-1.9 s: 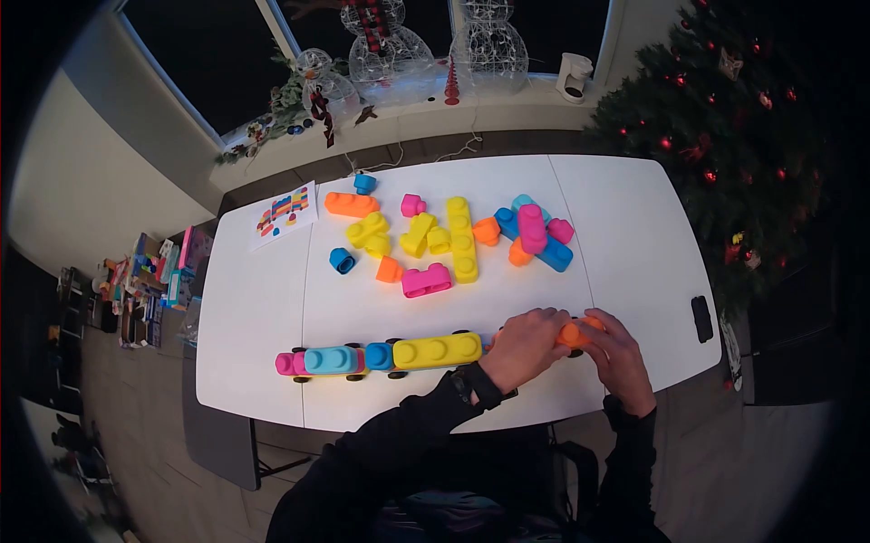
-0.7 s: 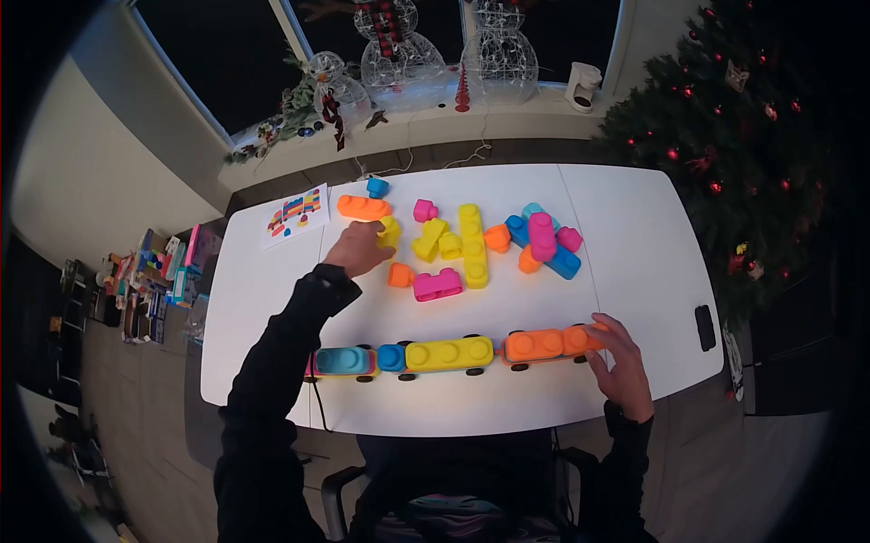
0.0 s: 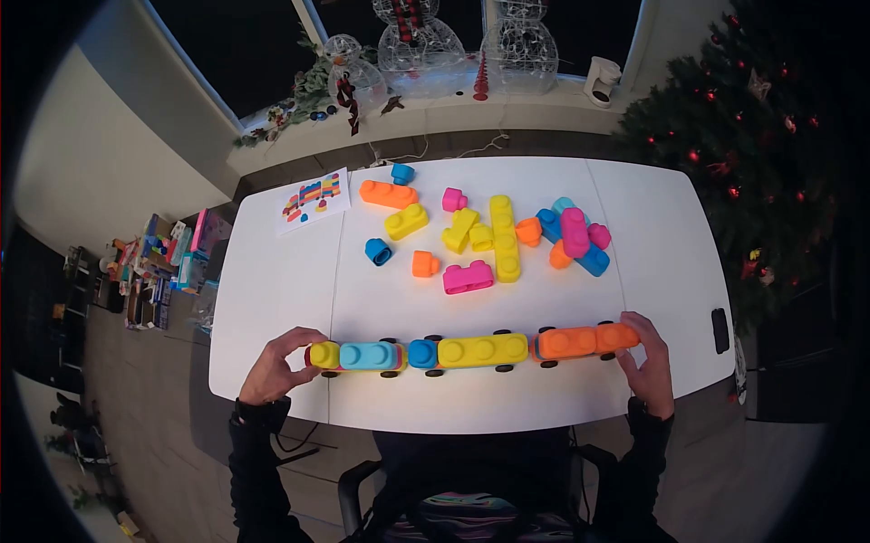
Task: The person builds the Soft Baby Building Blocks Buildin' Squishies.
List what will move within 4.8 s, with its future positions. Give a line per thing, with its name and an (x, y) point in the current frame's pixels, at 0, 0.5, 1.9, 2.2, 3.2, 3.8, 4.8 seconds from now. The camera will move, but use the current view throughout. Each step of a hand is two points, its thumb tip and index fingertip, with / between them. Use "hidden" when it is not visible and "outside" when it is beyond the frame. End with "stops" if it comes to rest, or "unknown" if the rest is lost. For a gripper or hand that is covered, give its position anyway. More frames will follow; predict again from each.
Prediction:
pink two-stud block: (468, 278) (468, 278) (468, 278) (468, 278) (469, 285) (434, 346) (437, 352)
pink two-stud block: (575, 232) (575, 232) (575, 232) (575, 232) (561, 251) (501, 351) (496, 347)
left hand: (318, 370)/(323, 338) (335, 377)/(335, 342) (337, 331)/(332, 301) (438, 281)/(435, 259) (455, 293)/(458, 270) (420, 366)/(432, 330) (434, 375)/(438, 332)
right hand: (622, 349)/(625, 318) (620, 348)/(622, 317) (629, 279)/(637, 254) (571, 247)/(593, 232) (568, 268)/(571, 238) (515, 365)/(505, 329) (505, 364)/(498, 330)

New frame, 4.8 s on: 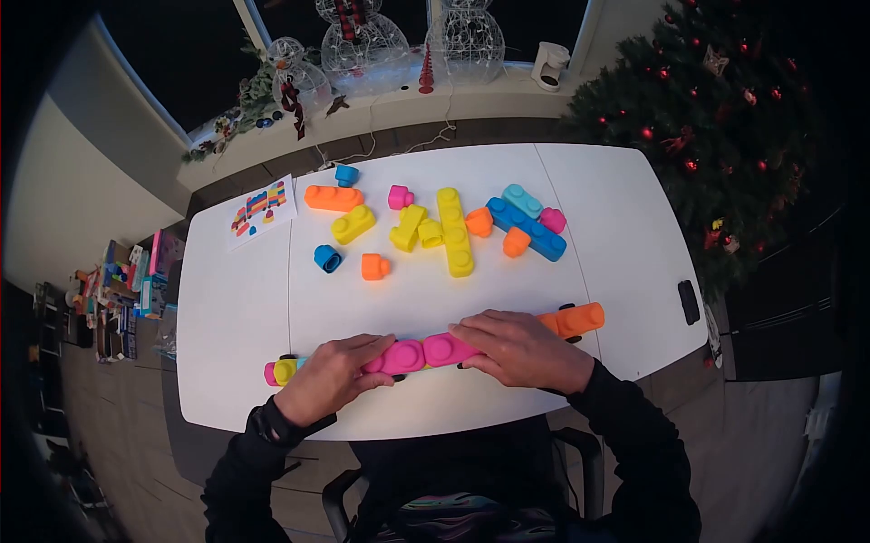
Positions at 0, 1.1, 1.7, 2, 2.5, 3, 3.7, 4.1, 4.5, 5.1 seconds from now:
pink two-stud block: (453, 349) (470, 348) stops
yellow two-stud block: (408, 228) (413, 223) (556, 304) (567, 323) (569, 323) (568, 326) (601, 335) stops
small yellow one-stud block: (430, 233) (430, 233) (430, 233) (430, 233) (430, 233) (430, 233) (430, 233) (423, 233) (429, 251) (604, 323)
left hand: (394, 382)/(394, 337) (410, 240)/(390, 226) (514, 327)/(524, 283) (528, 346)/(542, 302) (543, 348)/(544, 303) (526, 348)/(533, 303) (426, 221)/(414, 208) (420, 236)/(415, 219) (427, 259)/(420, 233) (599, 341)/(613, 298)
right hand: (466, 362)/(455, 328) (599, 330)/(605, 307) (602, 318)/(605, 301) (598, 324)/(600, 309) (597, 324)/(597, 310) (597, 322)/(597, 309) (596, 325)/(596, 312) (603, 324)/(604, 311) stops

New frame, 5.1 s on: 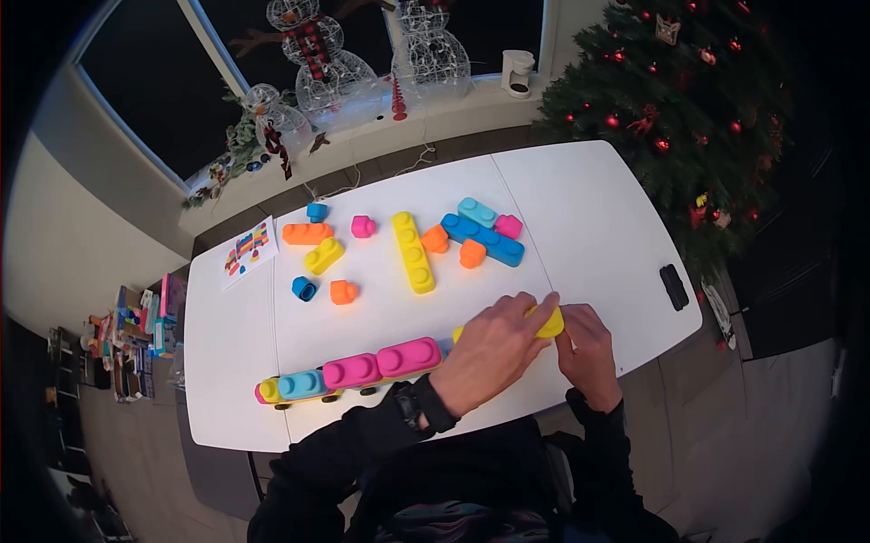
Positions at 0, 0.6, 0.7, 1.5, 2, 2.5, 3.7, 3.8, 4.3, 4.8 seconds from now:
small yellow one-stud block: (548, 320) (538, 324) (536, 320) (526, 322) stops
small blue one-stud block: (317, 213) (317, 213) (317, 213) (317, 213) (317, 213) (321, 208) (519, 336) (555, 306) (551, 314) (548, 312)
left hand: (543, 340)/(550, 293) (532, 339)/(540, 302) (534, 337)/(539, 301) (492, 331)/(480, 267) (310, 206)/(290, 202) (324, 210)/(308, 207) (465, 378)/(455, 314) (426, 378)/(415, 325) (326, 400)/(305, 367) (300, 400)/(274, 370)
right hand: (559, 323)/(552, 309) (561, 320)/(552, 305) (563, 320)/(553, 305) (560, 325)/(551, 309) (569, 322)/(563, 304) (577, 317)/(569, 298) (502, 358)/(522, 288) (541, 332)/(558, 270) (552, 331)/(546, 295) (549, 330)/(540, 294)

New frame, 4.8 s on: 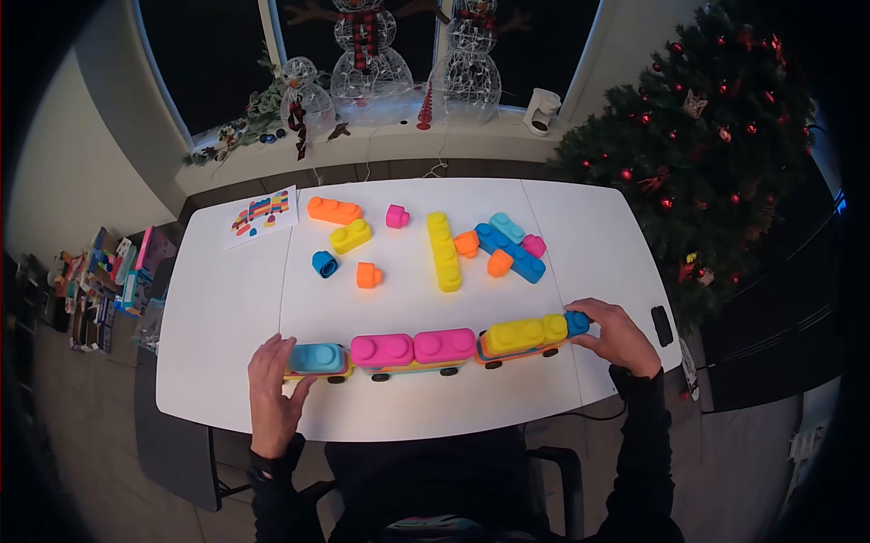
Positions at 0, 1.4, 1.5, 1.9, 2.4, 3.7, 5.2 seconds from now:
small orange one-stud block: (368, 276) (368, 276) (368, 276) (373, 278) (324, 291) (300, 352) (287, 351)
small orange one-stud block: (499, 263) (499, 263) (499, 263) (499, 263) (499, 263) (499, 263) (313, 353)
left hand: (312, 378)/(294, 339) (271, 347)/(270, 305) (287, 316)/(288, 275) (370, 286)/(375, 260) (323, 307)/(328, 276) (302, 377)/(297, 324) (297, 370)/(291, 334)
right hand: (573, 339)/(569, 306) (568, 343)/(567, 308) (567, 343)/(566, 307) (566, 344)/(566, 308) (566, 344)/(566, 308) (572, 259)/(565, 235) (320, 369)/(311, 338)

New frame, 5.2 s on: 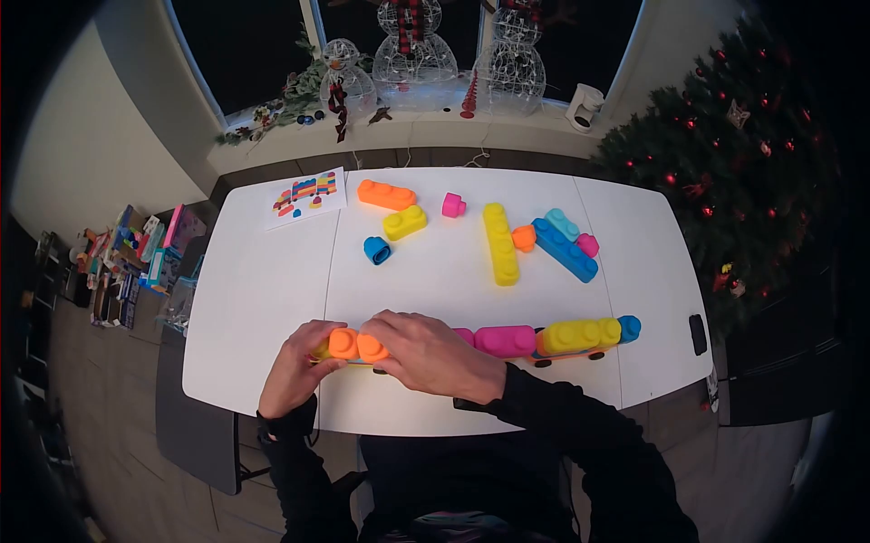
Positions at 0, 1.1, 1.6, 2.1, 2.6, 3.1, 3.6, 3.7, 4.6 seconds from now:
long blue four-stud block: (564, 248) (564, 248) (564, 250) (570, 241) (507, 294) (473, 336) stops
left hand: (349, 362)/(344, 324) (341, 364)/(339, 326) (340, 364)/(338, 328) (349, 368)/(329, 318) (402, 357)/(377, 284) (433, 362)/(429, 314) (434, 363)/(427, 320) stops
right hand: (377, 363)/(370, 330) (562, 243)/(573, 228) (579, 268)/(590, 246) (591, 257)/(595, 241) (562, 308)/(557, 271) (525, 356)/(522, 321) (523, 355)/(525, 324) (521, 356)/(523, 327) (511, 207)/(536, 190)

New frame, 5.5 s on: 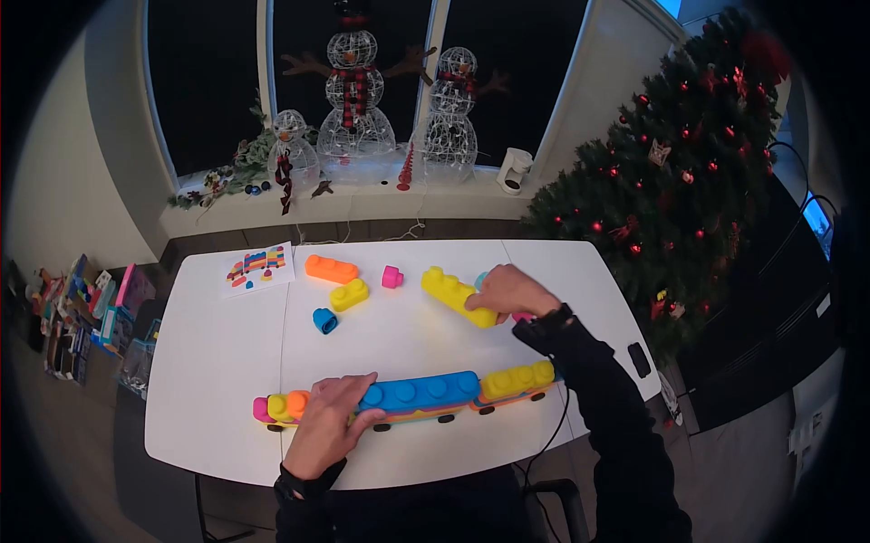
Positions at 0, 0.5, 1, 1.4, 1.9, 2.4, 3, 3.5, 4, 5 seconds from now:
small orange one-stud block: (459, 293) (459, 293) (459, 293) (459, 293) (459, 293) (459, 293) (459, 293) (461, 292) (437, 272) (363, 393)
long yellow four-stud block: (459, 296) (549, 356) (549, 365) (544, 366) (541, 368) (539, 369) (530, 373) stops
left hand: (384, 413)/(374, 375) (501, 394)/(494, 342) (516, 383)/(512, 356) (512, 383)/(509, 358) (509, 382)/(506, 357) (503, 386)/(503, 355) (399, 289)/(399, 278) (452, 302)/(463, 289) (436, 293)/(437, 259) (373, 418)/(373, 369)
right hand: (469, 306)/(484, 303) (583, 364)/(573, 337) (570, 372)/(562, 346) (565, 377)/(557, 349) (562, 380)/(555, 350) (560, 382)/(552, 351) (557, 386)/(551, 351) stops

